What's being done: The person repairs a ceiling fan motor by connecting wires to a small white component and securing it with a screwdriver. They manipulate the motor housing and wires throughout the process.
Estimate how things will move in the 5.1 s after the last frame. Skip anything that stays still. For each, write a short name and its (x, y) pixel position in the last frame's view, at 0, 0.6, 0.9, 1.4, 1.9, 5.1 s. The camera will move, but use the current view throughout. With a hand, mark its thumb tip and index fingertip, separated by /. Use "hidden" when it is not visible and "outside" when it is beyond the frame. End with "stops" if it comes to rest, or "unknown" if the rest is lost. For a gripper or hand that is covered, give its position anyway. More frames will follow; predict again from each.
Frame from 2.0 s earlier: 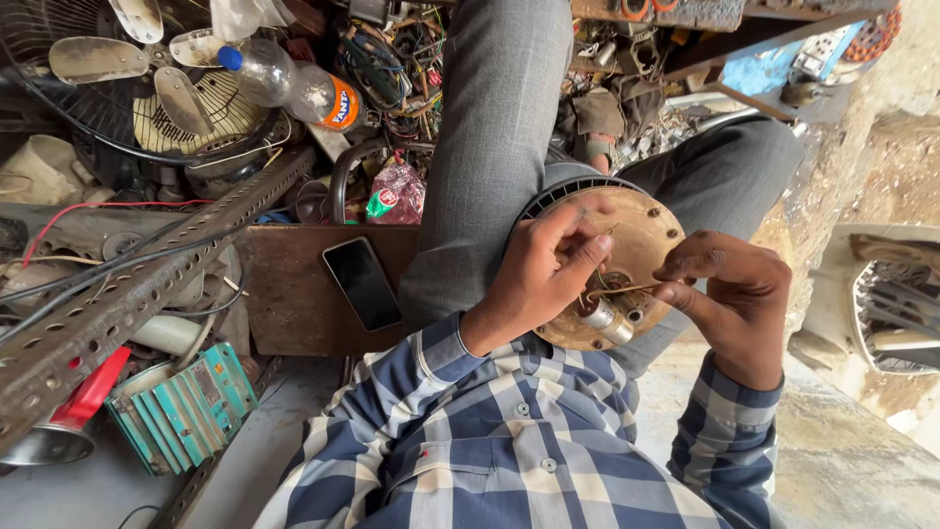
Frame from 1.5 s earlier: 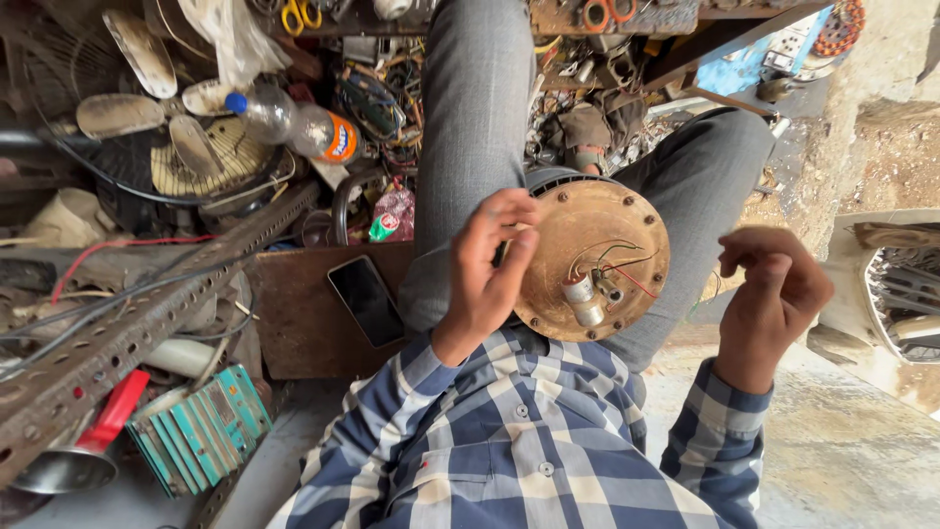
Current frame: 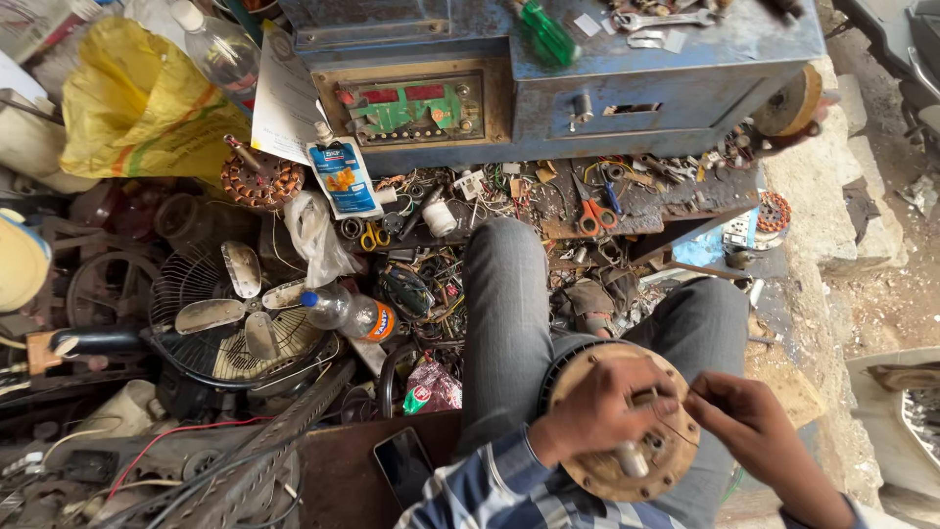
round tan ceiling fan motor: (623, 423) (624, 416) (636, 404) (630, 400) (634, 408) (621, 438)
blue metal cabinet door: (654, 106) (654, 106) (654, 106) (660, 103) (710, 164) hidden
black plastic spool: (567, 360) (567, 360) (567, 360) (567, 360) (567, 360) (606, 396)
left hand: (677, 408)/(671, 396) (653, 387)/(646, 383) (646, 383)/(642, 378) (642, 385)/(640, 382) (646, 391)/(643, 388) (620, 362)/(587, 371)
right hand: (690, 403)/(695, 412) (643, 242)/(650, 201) (637, 129)/(648, 101) (611, 152)/(618, 105) (711, 224)/(710, 209) unknown

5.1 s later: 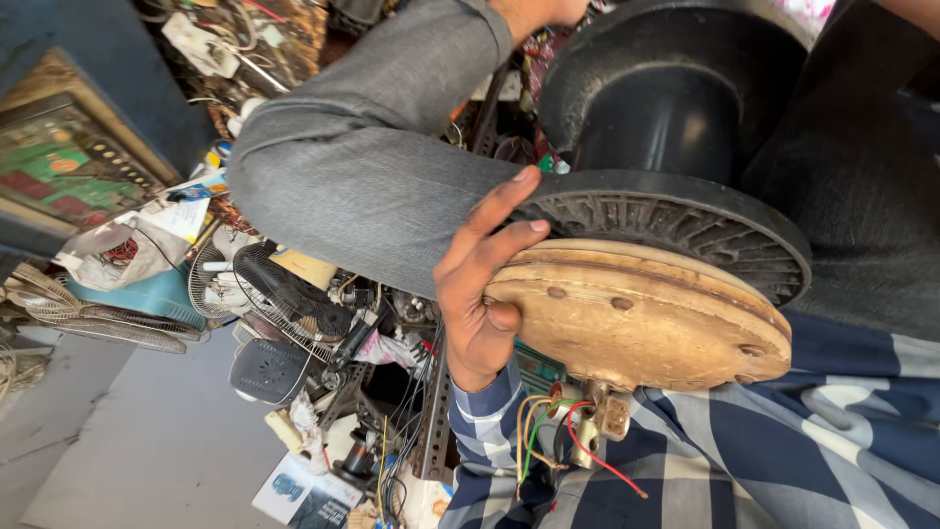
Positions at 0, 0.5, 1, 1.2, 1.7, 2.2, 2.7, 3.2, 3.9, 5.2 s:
round tan ceiling fan motor: (639, 316) (646, 322) (639, 324) (637, 314) (616, 277) stops
small white terminal connector: hidden hidden hidden hidden hidden hidden hidden outside (35, 42) (507, 421)
black plastic spool: (668, 140) (667, 138) (619, 43) stops
left hand: (505, 318)/(546, 225) (515, 329)/(554, 230) (524, 299)/(552, 199) (526, 265)/(543, 174) (428, 319)/(412, 198) outside outside outside (82, 58)/outside (473, 409)/(515, 416)

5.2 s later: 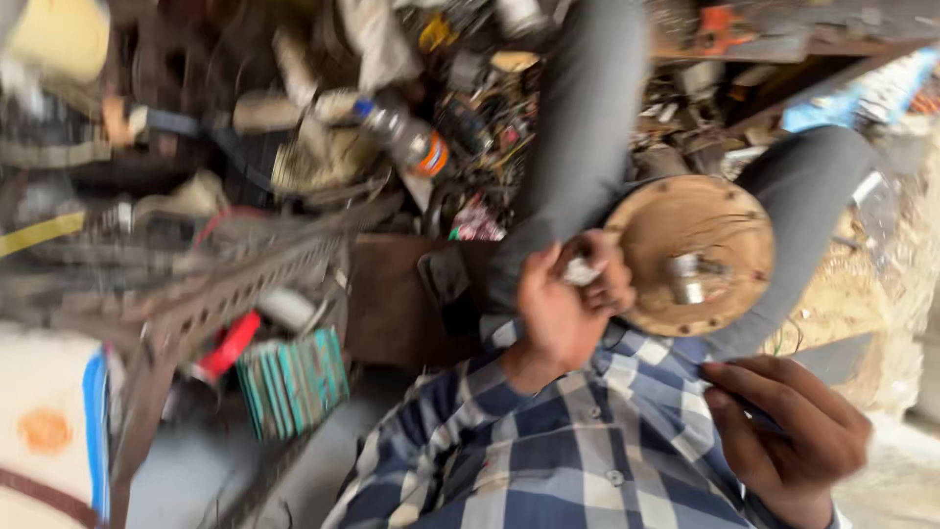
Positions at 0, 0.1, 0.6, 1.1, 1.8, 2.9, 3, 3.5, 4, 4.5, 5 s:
small white terminal connector: (580, 272) (580, 271) (547, 265) (543, 269) (539, 262) (529, 258) (527, 257) (526, 256) (535, 260) (542, 258) (543, 253)
blue-handled screwdriver: (734, 398) (729, 398) (661, 351) (637, 347) (600, 324) (569, 301) (558, 294) (583, 309) (648, 303) (638, 294) (607, 290)
left hand: (559, 244)/(589, 272) (558, 235)/(584, 269) (517, 235)/(551, 256) (510, 251)/(544, 260) (504, 240)/(543, 256) (494, 233)/(532, 251) (491, 231)/(529, 249) (498, 228)/(531, 251) (519, 218)/(539, 259) (528, 217)/(544, 253) (525, 205)/(544, 250)
right hand: (718, 376)/(725, 363) (710, 369)/(720, 356) (673, 355)/(687, 348) (645, 346)/(655, 338) (593, 373)/(605, 294) (611, 358)/(575, 280) (609, 364)/(573, 289) (594, 364)/(580, 272) (657, 314)/(664, 295) (622, 296)/(634, 298) (595, 292)/(597, 291)

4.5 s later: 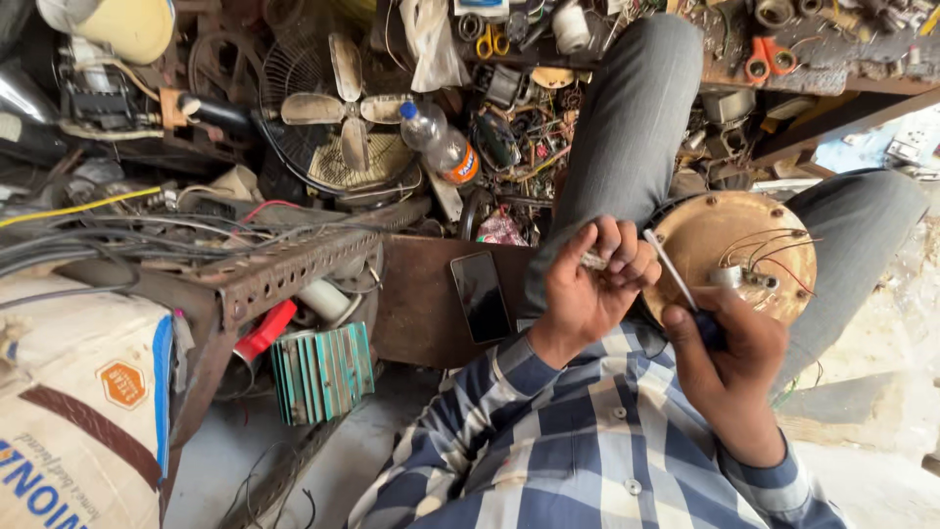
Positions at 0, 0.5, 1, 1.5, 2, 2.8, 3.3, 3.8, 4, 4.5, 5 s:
small white terminal connector: (593, 262) (593, 257) (586, 254) (583, 253) (583, 251) (583, 252) (586, 252) (594, 256) (593, 257) (597, 251) (614, 257)
blue-handled screwdriver: (690, 301) (658, 297) (665, 330) (654, 328) (658, 325) (658, 329) (668, 328) (673, 330) (672, 328) (726, 315) (685, 318)
left hand: (583, 220)/(595, 257) (579, 209)/(594, 255) (568, 208)/(586, 248) (563, 210)/(583, 247) (562, 210)/(584, 247) (562, 215)/(583, 250) (568, 212)/(588, 248) (575, 217)/(594, 255) (580, 220)/(596, 257) (583, 206)/(596, 248) (591, 215)/(613, 250)
right hand: (674, 303)/(685, 306) (644, 298)/(646, 298) (673, 343)/(681, 326) (656, 334)/(663, 320) (658, 332)/(667, 320) (653, 334)/(674, 296) (658, 331)/(689, 286) (667, 333)/(687, 291) (671, 331)/(685, 300) (727, 326)/(734, 317) (659, 307)/(676, 309)

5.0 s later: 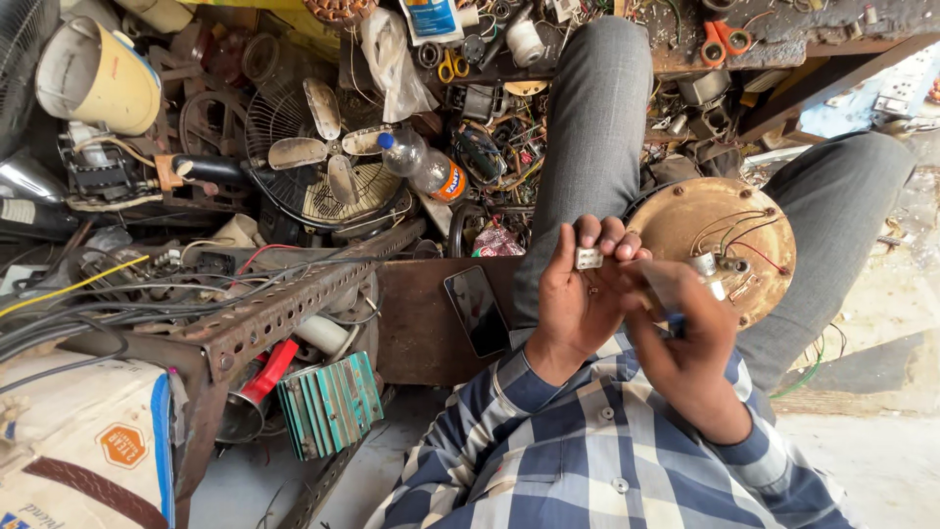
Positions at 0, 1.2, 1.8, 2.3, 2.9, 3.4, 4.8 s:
small white terminal connector: (587, 259) (575, 249) (584, 257) (591, 245) (673, 132) (638, 9) outside
blue-handled screwdriver: (664, 310) (591, 273) (568, 284) (569, 281) (850, 183) (764, 23) (832, 95)
left hand: (560, 221)/(585, 252) (545, 222)/(569, 243) (550, 229)/(572, 249) (558, 219)/(576, 239) (622, 125)/(640, 149) (616, 7)/(627, 14) (783, 88)/(787, 70)
right hand: (637, 302)/(654, 302) (588, 291)/(590, 265) (583, 298)/(592, 290) (583, 300)/(587, 284) (762, 195)/(821, 208) (759, 32)/(775, 35) (776, 101)/(792, 127)

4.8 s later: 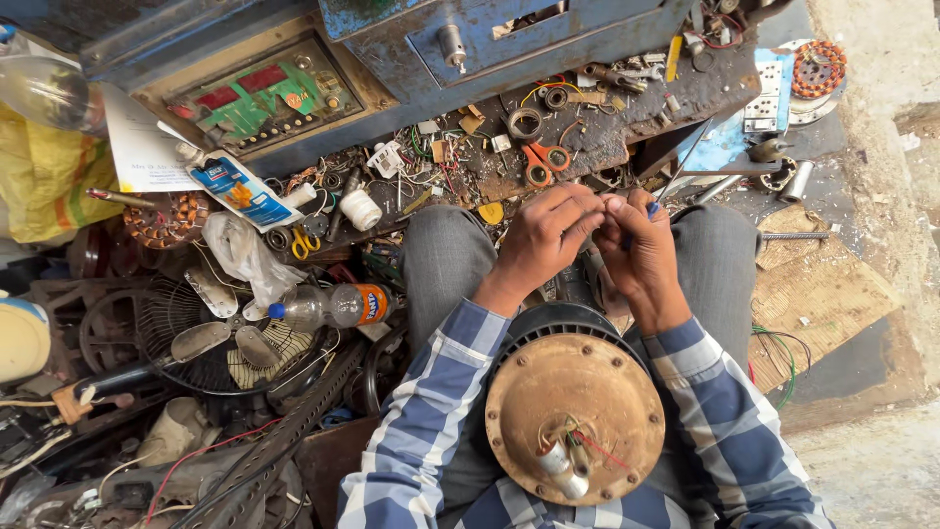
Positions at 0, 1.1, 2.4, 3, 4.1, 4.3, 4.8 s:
round tan ceiling fan motor: (574, 417) (580, 419) (540, 483) (550, 471) (563, 435) (567, 451) (573, 444)
blue-handled screwdriver: (665, 188) (748, 387) outside outside (755, 517) outside outside
left hand: (602, 216)/(598, 200) (524, 413)/(510, 342) outside/(545, 517) outside/(510, 451) (521, 466)/(468, 394) (519, 477)/(470, 429) (594, 522)/(566, 505)
right hand: (616, 204)/(642, 222) (673, 382)/(707, 409) outside (601, 521)/(641, 528) (640, 422)/(698, 480) (637, 457)/(692, 515) (646, 460)/(692, 511)

